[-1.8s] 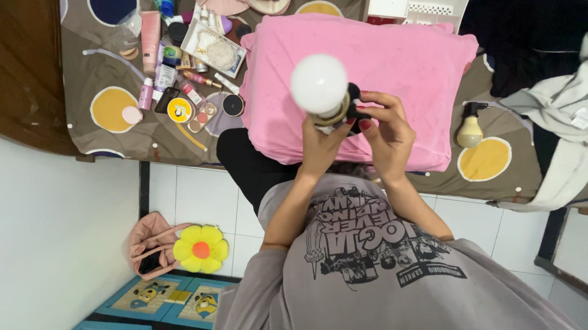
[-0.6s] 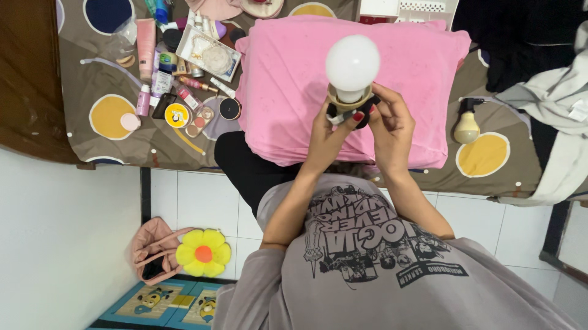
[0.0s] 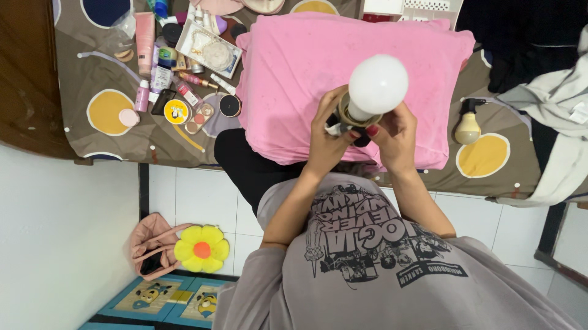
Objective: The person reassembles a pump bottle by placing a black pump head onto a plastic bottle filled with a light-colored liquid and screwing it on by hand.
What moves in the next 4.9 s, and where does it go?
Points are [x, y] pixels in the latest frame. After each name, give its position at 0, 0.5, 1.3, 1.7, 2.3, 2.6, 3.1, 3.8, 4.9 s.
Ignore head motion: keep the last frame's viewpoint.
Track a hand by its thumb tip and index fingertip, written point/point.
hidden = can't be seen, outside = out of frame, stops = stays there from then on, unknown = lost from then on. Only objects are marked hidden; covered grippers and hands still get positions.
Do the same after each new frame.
white light bulb in beige socket: [369, 96] [367, 97] [409, 82] [413, 84] [393, 93] [390, 92] [348, 117] [359, 116] [359, 113]
black and gray striped sock: [347, 131] [342, 126] [361, 133] [350, 134] [353, 111] [357, 114] [315, 119] [328, 120] [318, 105]
left hand: [365, 130]/[352, 92] [352, 132]/[345, 87] [374, 141]/[368, 91] [358, 139]/[361, 104] [361, 138]/[346, 92] [363, 147]/[343, 98] [324, 150]/[304, 104] [347, 145]/[316, 107] [305, 135]/[319, 112]
right hand: [369, 125]/[372, 93] [362, 128]/[368, 100] [422, 99]/[390, 78] [429, 102]/[391, 80] [372, 118]/[392, 89] [371, 119]/[401, 85] [343, 136]/[368, 102] [353, 137]/[372, 100] [357, 141]/[377, 97]

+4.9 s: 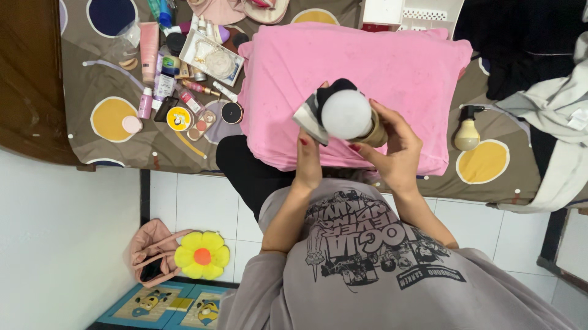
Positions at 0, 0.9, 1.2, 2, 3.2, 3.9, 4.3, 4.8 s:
white light bulb in beige socket: [356, 119] [357, 113] [362, 111] [407, 97] [370, 110] [373, 111] [364, 100] [372, 89]
black and gray striped sock: [316, 112] [318, 101] [329, 117] [359, 99] [392, 69] [393, 126] [391, 126] [375, 127]
left hand: [304, 140]/[316, 118] [314, 125]/[314, 90] [321, 122]/[340, 130] [368, 147]/[365, 112] [380, 139]/[367, 115] [370, 134]/[356, 107] [368, 135]/[362, 114] [360, 142]/[367, 119]
right hand: [354, 147]/[373, 104] [355, 132]/[375, 100] [357, 138]/[383, 99] [394, 120]/[417, 99] [389, 128]/[400, 106] [401, 132]/[406, 121] [394, 133]/[401, 125] [357, 145]/[372, 116]

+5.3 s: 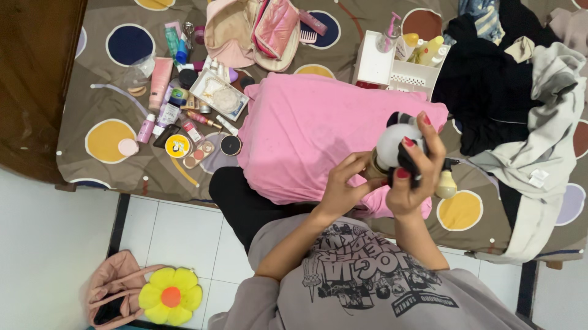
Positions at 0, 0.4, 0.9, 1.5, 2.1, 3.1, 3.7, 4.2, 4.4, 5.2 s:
white light bulb in beige socket: [390, 152] [385, 161] [384, 160] [387, 151] [385, 154] [383, 158] [390, 155] [388, 163] [380, 160] [372, 160]
black and gray striped sock: [408, 151] [414, 162] [422, 147] [394, 125] [417, 141] [402, 154] [402, 173] [421, 167] [404, 163] [410, 149]
left hand: [382, 184]/[379, 155] [370, 174]/[368, 149] [360, 164]/[359, 143] [372, 172]/[362, 141] [370, 169]/[366, 142] [370, 180]/[362, 150] [374, 187]/[367, 156] [372, 181]/[367, 151] [362, 172]/[357, 147] [352, 164]/[352, 146]
right hand: [402, 168]/[405, 141] [408, 157]/[398, 145] [436, 149]/[403, 146] [404, 140]/[378, 127] [423, 138]/[400, 128] [376, 151]/[394, 143] [387, 168]/[413, 159] [411, 188]/[411, 160] [385, 169]/[392, 151] [416, 154]/[399, 128]

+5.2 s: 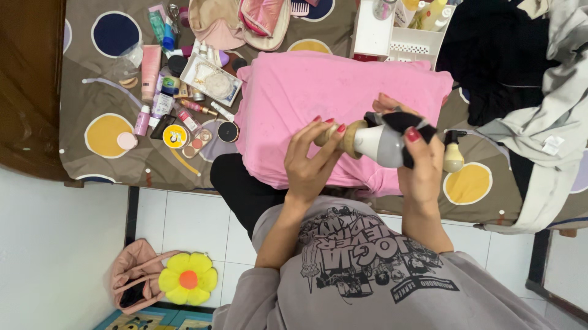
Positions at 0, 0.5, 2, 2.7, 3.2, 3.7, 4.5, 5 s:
white light bulb in beige socket: [366, 142] [369, 138] [322, 107] [320, 114] [333, 123] [365, 128] [329, 138] [321, 125]
black and gray striped sock: [404, 128] [399, 137] [350, 133] [351, 132] [354, 146] [345, 151] [351, 159] [353, 148]
left hand: [345, 147]/[342, 128] [355, 158]/[345, 130] [335, 137]/[338, 126] [331, 146]/[333, 134] [331, 157]/[336, 137] [362, 160]/[327, 116] [357, 165]/[293, 109] [341, 153]/[291, 105]
right hand: [410, 133]/[391, 106] [377, 143]/[404, 117] [350, 158]/[350, 130] [337, 156]/[357, 126] [342, 159]/[366, 124] [348, 154]/[373, 127] [342, 162]/[355, 132] [340, 160]/[348, 130]

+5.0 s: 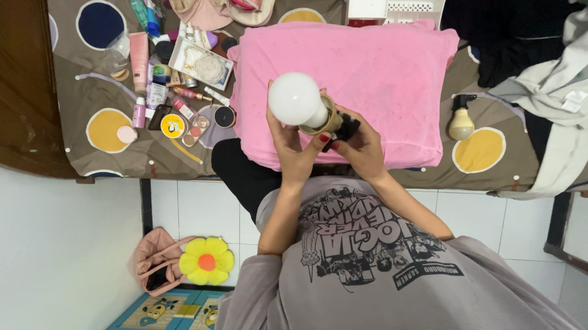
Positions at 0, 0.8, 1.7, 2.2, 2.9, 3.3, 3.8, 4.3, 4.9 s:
white light bulb in beige socket: [307, 108] [311, 105] [306, 100] [324, 109] [342, 118] [334, 115] [307, 97] [309, 96] [336, 87]
black and gray striped sock: [345, 128] [357, 106] [373, 98] [366, 127] hidden hidden [355, 126] [338, 112] [355, 108]
left hand: [330, 136]/[274, 90] [339, 127]/[282, 83] [332, 126]/[273, 88] [342, 126]/[284, 95] [336, 129]/[319, 108] [330, 127]/[314, 102] [327, 118]/[262, 84] [327, 122]/[277, 85] [340, 130]/[284, 83]
right hand: [333, 143]/[338, 110] [357, 115]/[341, 118] [363, 114]/[357, 108] [364, 134]/[368, 107] [374, 121]/[377, 89] [353, 143]/[347, 121] [364, 118]/[364, 106] [348, 110]/[353, 88] [341, 124]/[347, 99]

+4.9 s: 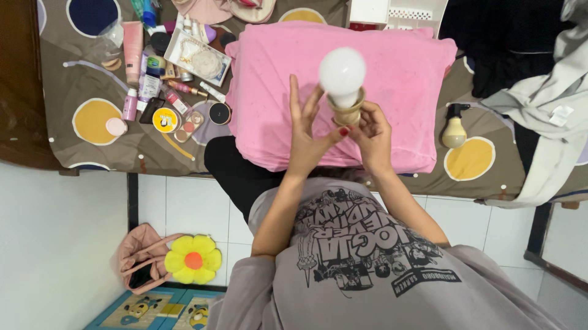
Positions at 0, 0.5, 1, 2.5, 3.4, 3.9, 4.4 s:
white light bulb in beige socket: [345, 87] [353, 115] [362, 123] [388, 121] [358, 117] [374, 116] [356, 113]
black and gray striped sock: [374, 106] [415, 97] stops
left hand: [347, 131]/[292, 80] [321, 121]/[298, 75] [345, 126]/[313, 75] [351, 117]/[352, 93] [309, 106]/[315, 91] [339, 143]/[322, 91] [319, 115]/[311, 89]
right hand: [346, 125]/[354, 100] [388, 129]/[361, 125] [396, 125]/[370, 134] [385, 139]/[416, 103] [373, 149]/[424, 92] [410, 130]/[413, 96] [369, 149]/[408, 94]

